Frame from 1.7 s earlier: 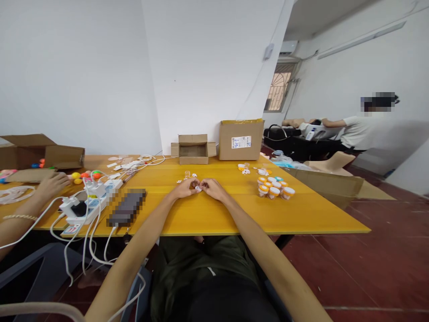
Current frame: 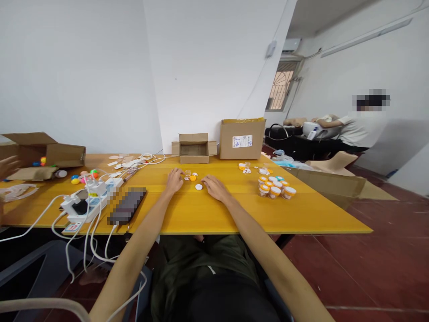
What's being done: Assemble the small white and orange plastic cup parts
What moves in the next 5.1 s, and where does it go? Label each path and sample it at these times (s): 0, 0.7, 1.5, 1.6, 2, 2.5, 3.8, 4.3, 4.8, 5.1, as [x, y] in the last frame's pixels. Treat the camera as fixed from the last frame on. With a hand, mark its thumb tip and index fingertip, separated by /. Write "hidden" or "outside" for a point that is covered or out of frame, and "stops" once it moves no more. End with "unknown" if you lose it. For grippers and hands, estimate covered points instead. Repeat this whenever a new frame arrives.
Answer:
orange round plastic cap: [193, 178] [193, 178] [193, 178] [193, 178] [199, 181] [205, 179] [202, 184] stops
left hand: [179, 179]/[185, 177] [183, 181]/[188, 181] [182, 181]/[186, 180] [182, 180]/[187, 179] [195, 185]/[197, 182] [199, 189]/[198, 187] [202, 190]/[198, 182] stops
right hand: [204, 184]/[198, 184] [202, 184]/[192, 179] [200, 181]/[191, 179] [199, 181]/[191, 180] [200, 183]/[198, 183] [203, 177]/[206, 180] [198, 183]/[198, 187] [197, 186]/[195, 188] stops

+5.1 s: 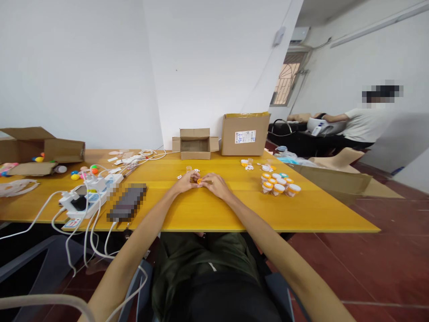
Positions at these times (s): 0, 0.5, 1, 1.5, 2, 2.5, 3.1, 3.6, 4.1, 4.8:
tiny white plastic piece: [179, 177] [179, 177] [179, 177] [179, 175] [179, 173] [182, 178] [180, 175] [181, 174] [181, 173] [192, 172]
left hand: [202, 188]/[199, 179] [202, 188]/[199, 179] [202, 187]/[199, 179] [198, 185]/[197, 177] [180, 171]/[179, 170] [182, 178]/[178, 179] [183, 175]/[181, 176] [185, 173]/[184, 175] [186, 167]/[186, 176] [197, 173]/[196, 172]
right hand: [198, 184]/[196, 186] [198, 184]/[197, 185] [198, 185]/[196, 182] [197, 185]/[197, 182] [200, 182]/[198, 180] [200, 177]/[200, 174] [192, 172]/[192, 171] [196, 170]/[196, 172] [200, 172]/[201, 177] [195, 174]/[196, 177]

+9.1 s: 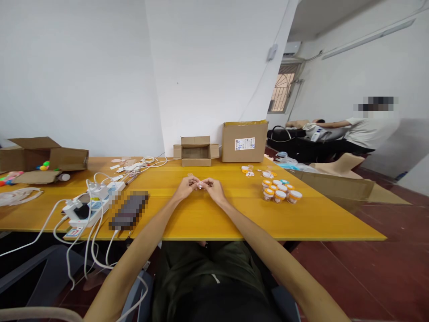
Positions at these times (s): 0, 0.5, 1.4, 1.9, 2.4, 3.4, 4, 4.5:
left hand: [203, 184]/[200, 185] [203, 184]/[200, 185] [185, 181]/[189, 179] [189, 184]/[190, 185] [199, 180]/[198, 182] [198, 181]/[202, 180] stops

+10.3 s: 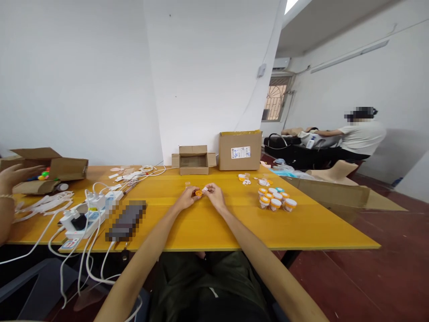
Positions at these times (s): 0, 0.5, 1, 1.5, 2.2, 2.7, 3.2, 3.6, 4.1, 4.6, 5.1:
left hand: [202, 198]/[201, 193] [201, 199]/[201, 196] [200, 200]/[200, 197] [198, 202]/[200, 198] [199, 203]/[201, 200] [199, 203]/[201, 201] [199, 204]/[200, 202] [200, 205]/[201, 199] stops

